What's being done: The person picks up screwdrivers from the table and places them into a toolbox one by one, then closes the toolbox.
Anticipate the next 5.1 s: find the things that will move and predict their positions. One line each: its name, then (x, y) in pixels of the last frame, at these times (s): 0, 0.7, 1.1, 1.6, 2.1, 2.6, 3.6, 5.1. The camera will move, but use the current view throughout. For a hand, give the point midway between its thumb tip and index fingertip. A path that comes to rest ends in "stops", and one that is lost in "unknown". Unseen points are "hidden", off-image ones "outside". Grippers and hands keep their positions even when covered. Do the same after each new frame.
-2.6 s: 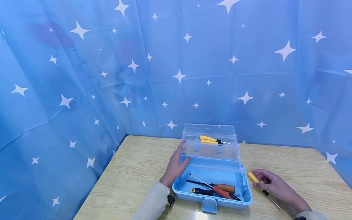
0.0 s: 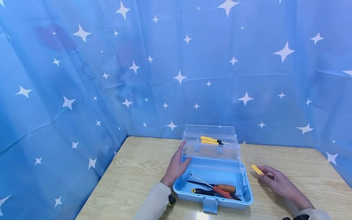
yellow-handled screwdriver: (261, 173) (263, 168) (265, 162) (263, 154) (258, 147) (255, 143) (242, 136) (223, 130)
right hand: (263, 173) (265, 166) (266, 160) (264, 151) (260, 145) (257, 142) (243, 135) (225, 129)

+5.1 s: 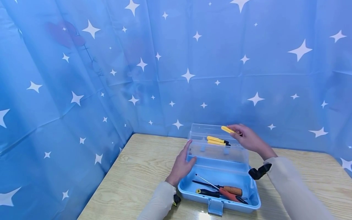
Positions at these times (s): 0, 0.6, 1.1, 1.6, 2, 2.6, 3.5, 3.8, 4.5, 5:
yellow-handled screwdriver: (231, 131) (224, 131) (221, 131) (220, 132) (220, 134) (219, 136) (219, 138) stops
left hand: (198, 148) (198, 148) (198, 148) (198, 148) (198, 148) (198, 148) (198, 148) (198, 148) (198, 147) (187, 139)
right hand: (233, 130) (225, 130) (222, 130) (221, 131) (221, 133) (221, 135) (222, 135) (225, 134) (236, 132) (253, 135)

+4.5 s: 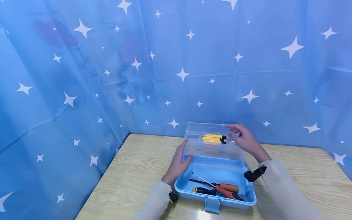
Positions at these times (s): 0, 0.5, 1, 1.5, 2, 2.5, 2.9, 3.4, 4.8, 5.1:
blue toolbox with clear lid: (215, 169) (215, 169) (215, 169) (215, 169) (215, 169) (215, 169) (215, 169) (214, 166) (215, 163) (215, 162)
left hand: (194, 146) (183, 139) (183, 135) (183, 133) (183, 132) (183, 132) (183, 130) (182, 127) unknown
right hand: (231, 130) (248, 133) (249, 140) (248, 138) (250, 137) (248, 137) (252, 134) (251, 133) (255, 127) (257, 127)

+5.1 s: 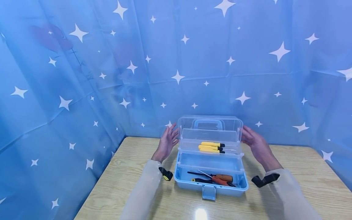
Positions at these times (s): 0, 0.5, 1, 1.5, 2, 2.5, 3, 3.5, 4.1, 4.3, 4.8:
left hand: (176, 125) (175, 127) (174, 130) (173, 135) (172, 142) (173, 148) (173, 152) (174, 154) (186, 152) (195, 151) (205, 152)
right hand: (250, 127) (253, 130) (256, 134) (255, 142) (255, 152) (254, 161) (254, 167) (254, 168) (245, 165) (231, 168) (208, 183)

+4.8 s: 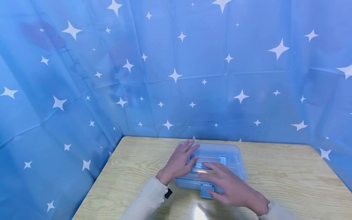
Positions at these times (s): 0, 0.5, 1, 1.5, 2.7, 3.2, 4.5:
right hand: (206, 183) (207, 196) (208, 198) (206, 201) (210, 184) (210, 186) unknown

